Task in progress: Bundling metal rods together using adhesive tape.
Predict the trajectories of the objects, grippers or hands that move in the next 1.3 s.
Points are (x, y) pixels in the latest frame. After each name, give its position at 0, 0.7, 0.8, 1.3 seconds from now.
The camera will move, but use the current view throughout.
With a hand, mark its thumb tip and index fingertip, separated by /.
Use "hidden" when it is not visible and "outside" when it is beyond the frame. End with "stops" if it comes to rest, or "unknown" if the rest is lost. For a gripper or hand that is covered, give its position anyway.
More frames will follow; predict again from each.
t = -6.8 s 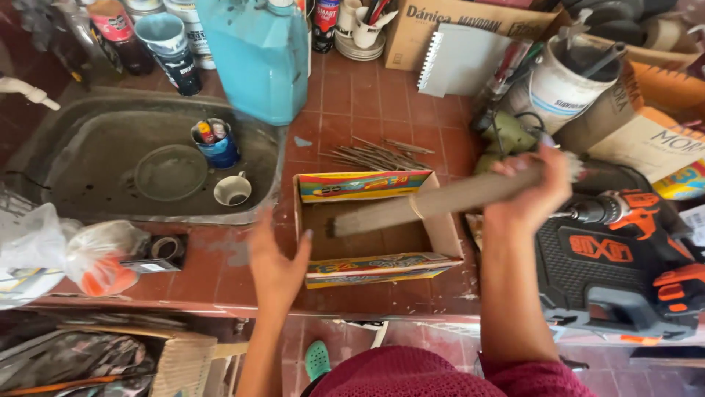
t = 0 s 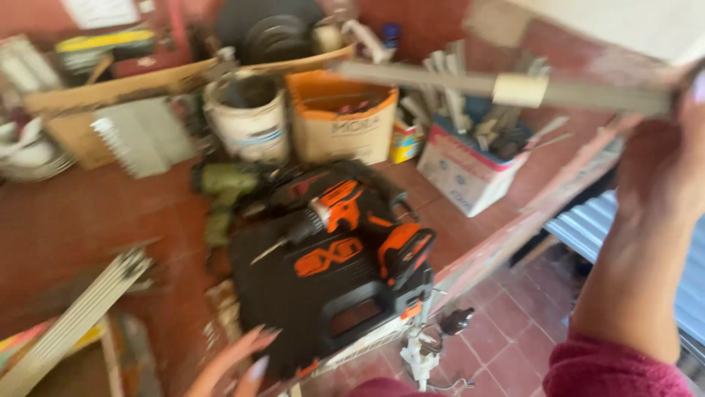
thin taped rod bundle: (515, 89) (219, 387) (201, 389) (56, 391)
left hand: (276, 359)/(272, 319) outside/(180, 368) outside/(164, 389) outside
right hand: (684, 90)/(668, 92) (325, 304)/(305, 327) (311, 301)/(290, 326) (139, 298)/(133, 324)

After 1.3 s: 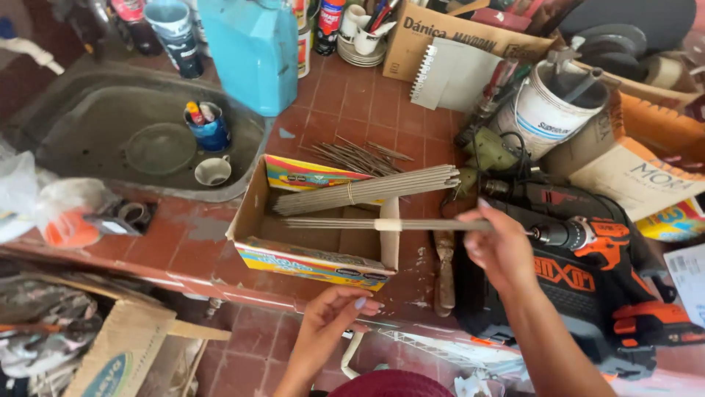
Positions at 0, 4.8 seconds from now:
thin taped rod bundle: (388, 224) (354, 205)
right hand: (483, 206)/(462, 220) outside

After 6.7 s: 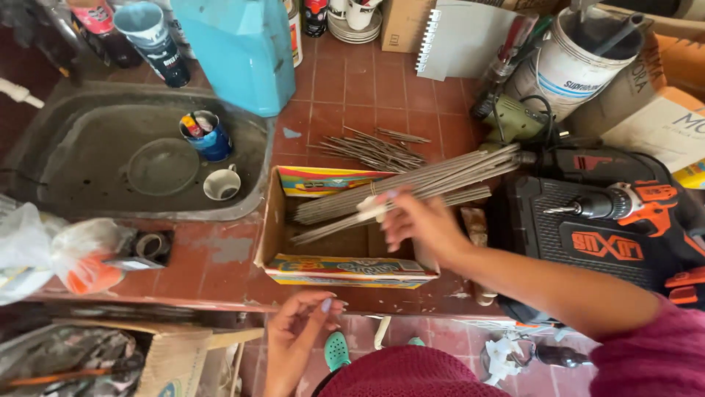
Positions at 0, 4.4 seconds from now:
thin taped rod bundle: (380, 205) (352, 222)
left hand: (326, 307)/(330, 298) (509, 292)/(510, 282)
right hand: (390, 196)/(375, 204) outside

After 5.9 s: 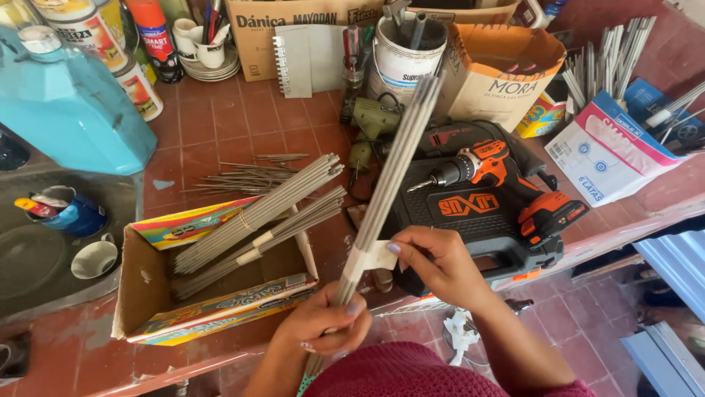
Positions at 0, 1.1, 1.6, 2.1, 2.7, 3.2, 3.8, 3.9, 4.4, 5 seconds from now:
bundle of grey metal rods: (378, 210) (309, 185) (376, 203) (325, 199) (297, 206) (371, 209) (367, 215) (364, 215) (399, 229) (416, 243)
strip of masking tape: (372, 257) (418, 228) (391, 240) (383, 272) (373, 269) (407, 291) (402, 307) (400, 304) (416, 266) (405, 280)
left hand: (359, 309)/(345, 338) (331, 261)/(325, 285) (384, 285)/(359, 305) (361, 267)/(361, 269) (341, 261)/(334, 260) (390, 287)/(376, 298) (383, 291)/(373, 297) (380, 290)/(373, 296) (375, 287)/(370, 326) (384, 291)/(368, 333)
right hand: (393, 246)/(391, 257) (434, 225)/(433, 233) (408, 242)/(400, 236) (407, 283)/(379, 267) (447, 297)/(413, 284) (406, 273)/(398, 267) (412, 289)/(388, 267) (402, 291)/(387, 271) (404, 238)/(401, 240) (409, 257)/(394, 251)

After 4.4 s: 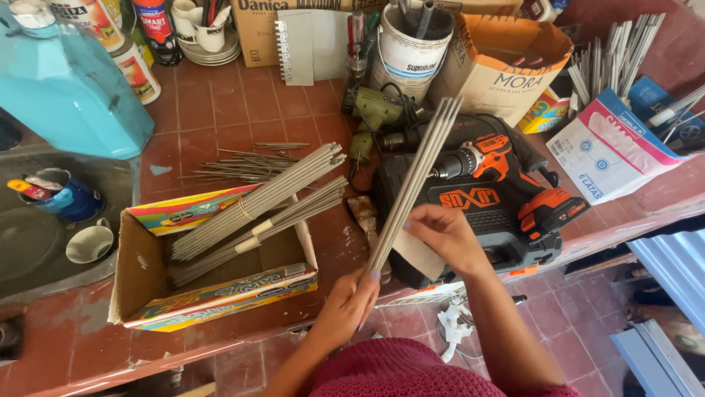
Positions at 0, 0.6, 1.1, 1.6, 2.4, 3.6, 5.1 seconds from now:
bundle of grey metal rods: (401, 215) (418, 229) (417, 228) (411, 229) (399, 226) (406, 230) (398, 215)
strip of masking tape: (416, 253) (406, 266) (410, 264) (404, 272) (410, 266) (420, 268) (405, 254)
left hand: (376, 272)/(369, 310) (384, 277)/(367, 318) (386, 275)/(377, 311) (382, 276)/(373, 305) (377, 267)/(370, 304) (373, 280)/(360, 316) (376, 262)/(367, 290)
right hand: (405, 225)/(402, 226) (410, 243)/(396, 237) (434, 270)/(398, 252) (393, 257)/(381, 251) (396, 258)/(388, 256) (403, 261)/(378, 254) (388, 237)/(377, 228)

